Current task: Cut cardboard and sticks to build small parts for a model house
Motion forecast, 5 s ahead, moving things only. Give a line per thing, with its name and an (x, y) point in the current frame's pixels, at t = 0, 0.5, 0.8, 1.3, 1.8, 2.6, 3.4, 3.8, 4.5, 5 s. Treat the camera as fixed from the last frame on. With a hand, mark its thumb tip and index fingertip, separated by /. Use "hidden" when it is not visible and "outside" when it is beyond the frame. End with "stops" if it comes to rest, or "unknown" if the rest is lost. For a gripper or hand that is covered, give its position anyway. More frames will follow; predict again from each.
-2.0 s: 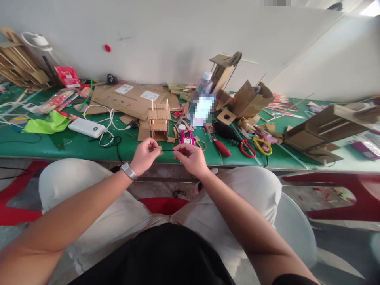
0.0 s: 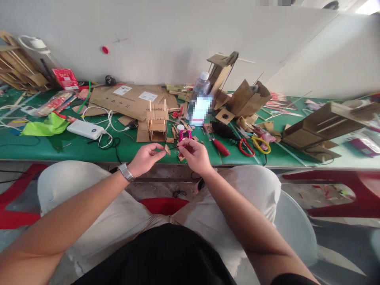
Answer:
small cardboard square: (167, 149) (161, 154) (168, 152) (164, 153) (165, 155) (165, 154) (164, 156) (165, 155) (168, 154) (169, 153)
thin black string: (174, 148) (167, 154) (166, 152) (167, 154) (167, 157) (169, 155) (166, 157) (168, 156) (156, 175) (159, 165)
left hand: (168, 153)/(166, 153) (162, 151)/(159, 157) (168, 155)/(167, 157) (165, 152)/(162, 156) (165, 154)/(156, 160) (166, 155)/(164, 157) (164, 157)/(159, 162) (160, 169)/(159, 160) (160, 162)/(160, 165) (158, 152)/(160, 153)
right hand: (178, 147)/(178, 146) (171, 154)/(170, 154) (172, 153)/(171, 153) (170, 154)/(169, 154) (167, 157)/(167, 157) (170, 154)/(169, 155) (169, 157)/(167, 158) (171, 155)/(170, 157) (173, 154)/(172, 155) (173, 153)/(173, 154)

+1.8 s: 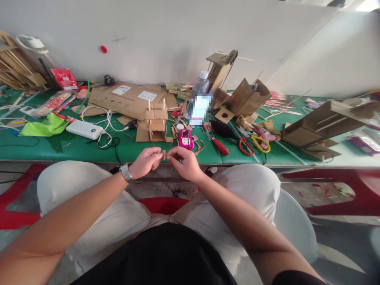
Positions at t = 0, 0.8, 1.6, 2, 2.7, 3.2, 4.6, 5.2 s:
thin black string: (166, 157) (168, 155) (166, 156) (168, 155) (155, 174) (159, 165) (156, 168) (155, 168)
left hand: (164, 153)/(156, 160) (165, 154)/(163, 157) (163, 157)/(158, 161) (159, 168)/(158, 160) (160, 162)/(159, 164) (157, 152)/(160, 153) (166, 152)/(168, 153) (169, 154)/(167, 155)

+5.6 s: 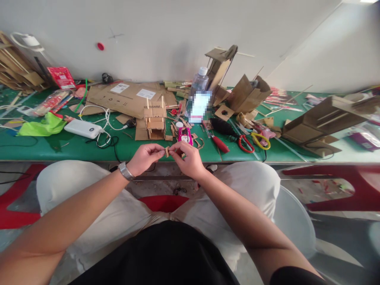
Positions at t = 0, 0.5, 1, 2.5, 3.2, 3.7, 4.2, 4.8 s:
thin black string: (154, 167) (154, 167) (159, 156) (161, 156) (160, 159) stops
left hand: (168, 152)/(165, 154) (167, 153)/(167, 151) (169, 158)/(167, 150) (157, 150)/(157, 150) (166, 149)/(160, 155) (166, 154)/(162, 158) (166, 153)/(163, 154) (164, 152)/(162, 152)

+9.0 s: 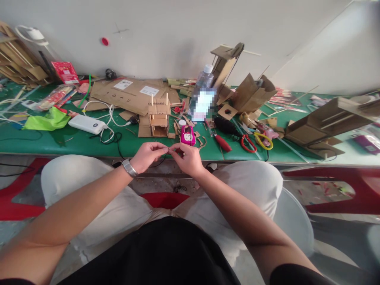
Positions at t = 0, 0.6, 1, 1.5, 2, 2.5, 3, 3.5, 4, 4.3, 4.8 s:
thin black string: (164, 159) (163, 160) (163, 159) (164, 159) (165, 158) (165, 156) (167, 156) (168, 150) stops

